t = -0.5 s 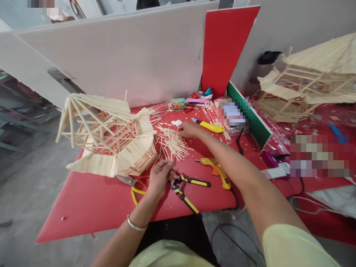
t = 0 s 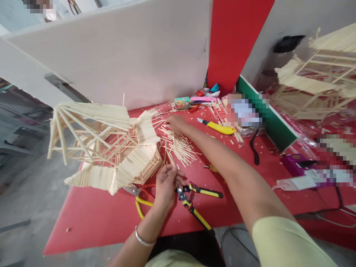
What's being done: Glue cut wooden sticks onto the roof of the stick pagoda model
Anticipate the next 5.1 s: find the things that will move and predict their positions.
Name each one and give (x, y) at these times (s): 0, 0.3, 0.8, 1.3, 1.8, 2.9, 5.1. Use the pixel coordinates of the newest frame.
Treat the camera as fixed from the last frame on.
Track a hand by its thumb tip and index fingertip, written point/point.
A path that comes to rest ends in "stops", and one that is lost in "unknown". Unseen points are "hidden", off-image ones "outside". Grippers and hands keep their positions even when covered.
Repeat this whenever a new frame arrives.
black and yellow pliers: (192, 199) (192, 199) (192, 199) (192, 199) (192, 199) (192, 199) (173, 216)
thin wooden stick: (172, 162) (173, 158) (174, 172) (137, 234) (113, 248) (116, 248) hidden
thin wooden stick: hidden hidden (172, 111) (142, 218) (108, 247) (113, 242) (124, 239)
left hand: (179, 166)/(175, 169) (180, 164)/(177, 167) (177, 179)/(178, 183) outside/(151, 240) outside/(135, 257) outside/(136, 259) (121, 258)/(128, 255)
right hand: (169, 125)/(167, 125) (153, 130)/(153, 128) (169, 115)/(171, 118) (131, 238)/(153, 218) outside/(124, 248) outside/(127, 248) (177, 256)/(166, 217)

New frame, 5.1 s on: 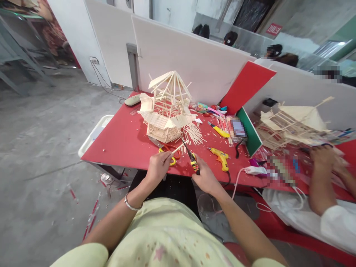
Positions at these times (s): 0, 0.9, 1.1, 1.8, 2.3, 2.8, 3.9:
thin wooden stick: (177, 149) (177, 151) (177, 151) (182, 143) (185, 153) stops
left hand: (174, 156)/(175, 158) (168, 159)/(170, 157) (167, 159)/(170, 156) (180, 147)/(179, 146) (189, 154)/(191, 155) (187, 154)/(187, 160) (190, 153)/(186, 158)
right hand: (195, 173)/(192, 155) (194, 175)/(188, 159) (194, 175)/(188, 160) (200, 173)/(198, 158) (199, 177)/(197, 159) (197, 177)/(197, 157) (199, 179)/(194, 160)

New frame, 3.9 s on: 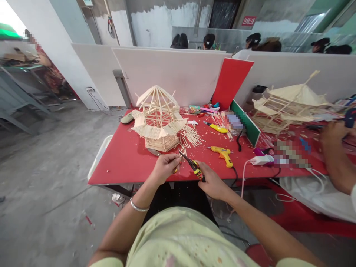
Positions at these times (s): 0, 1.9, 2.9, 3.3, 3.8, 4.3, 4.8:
black and yellow pliers: (194, 168) (202, 164) stops
scissors with yellow and red handles: (157, 154) hidden (153, 175) (155, 174) (157, 175) stops
thin wooden stick: (178, 159) (140, 160) (150, 164) (152, 164) stops
left hand: (183, 158)/(183, 163) (142, 161)/(142, 157) (154, 164)/(153, 161) (155, 164)/(155, 162) (156, 165)/(154, 161) (157, 165)/(157, 164) (157, 165)/(157, 164)

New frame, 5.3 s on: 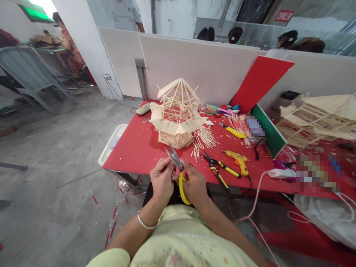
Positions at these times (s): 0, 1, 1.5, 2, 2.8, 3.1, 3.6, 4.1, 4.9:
scissors with yellow and red handles: (180, 172) (180, 172) (180, 172) (180, 172) (186, 168) (178, 167) (180, 163) stops
thin wooden stick: (172, 162) (173, 159) (175, 160) (175, 162) (176, 164) (171, 156) (177, 144) (179, 139) (188, 133)
left hand: (176, 162)/(174, 161) (175, 160)/(174, 156) (177, 162)/(176, 157) (177, 162)/(176, 156) (177, 160)/(175, 153) (171, 149)/(170, 145) (180, 139)/(180, 143) (181, 142)/(182, 144) (187, 144)/(185, 143)
right hand: (178, 174)/(181, 160) (178, 175)/(181, 159) (183, 176)/(183, 157) (182, 176)/(183, 158) (185, 170)/(187, 159) (181, 166)/(181, 156) (178, 148)/(174, 154) (228, 168)/(228, 162) (240, 166)/(244, 164)

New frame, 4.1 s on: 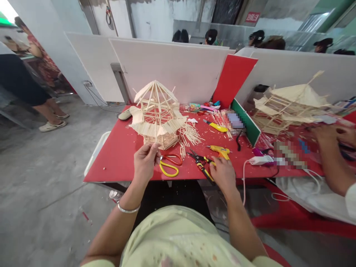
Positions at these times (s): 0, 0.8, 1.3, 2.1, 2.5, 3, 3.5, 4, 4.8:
yellow hot glue gun: (221, 151) (222, 152) (229, 127) (185, 73) (180, 73) (173, 67) (170, 66) (161, 74) (164, 65)
thin wooden stick: (156, 141) (165, 134) (145, 104) (149, 96) (149, 96) (149, 94) (148, 94) (145, 97) (146, 96)
left hand: (157, 144)/(160, 146) (164, 145)/(164, 144) (143, 109)/(144, 113) (148, 102)/(148, 106) (148, 102)/(148, 107) (149, 103)/(148, 107) (148, 104)/(148, 107) (145, 103)/(145, 109) (144, 102)/(146, 108)
right hand: (210, 163)/(210, 157) (223, 158)/(226, 156) (230, 137)/(227, 136) (187, 82)/(189, 82) (183, 80)/(185, 79) (177, 74)/(179, 74) (168, 80)/(178, 68) (166, 85)/(170, 75) (169, 75)/(174, 65)

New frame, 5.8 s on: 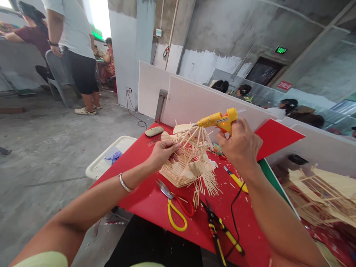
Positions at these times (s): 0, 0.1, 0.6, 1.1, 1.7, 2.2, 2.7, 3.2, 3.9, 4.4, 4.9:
yellow hot glue gun: (220, 120) (221, 119) (221, 120) (219, 122) (207, 132) (210, 132) (231, 125) (228, 123) (226, 124) (222, 123) (220, 123)
right hand: (222, 131)/(228, 124) (222, 131)/(228, 124) (224, 131)/(228, 125) (222, 133)/(227, 126) (213, 141)/(216, 133) (215, 141)/(218, 134) (231, 136)/(238, 131) (228, 134)/(235, 128) (227, 134)/(235, 127) (224, 133)/(230, 127) (223, 133)/(229, 126)

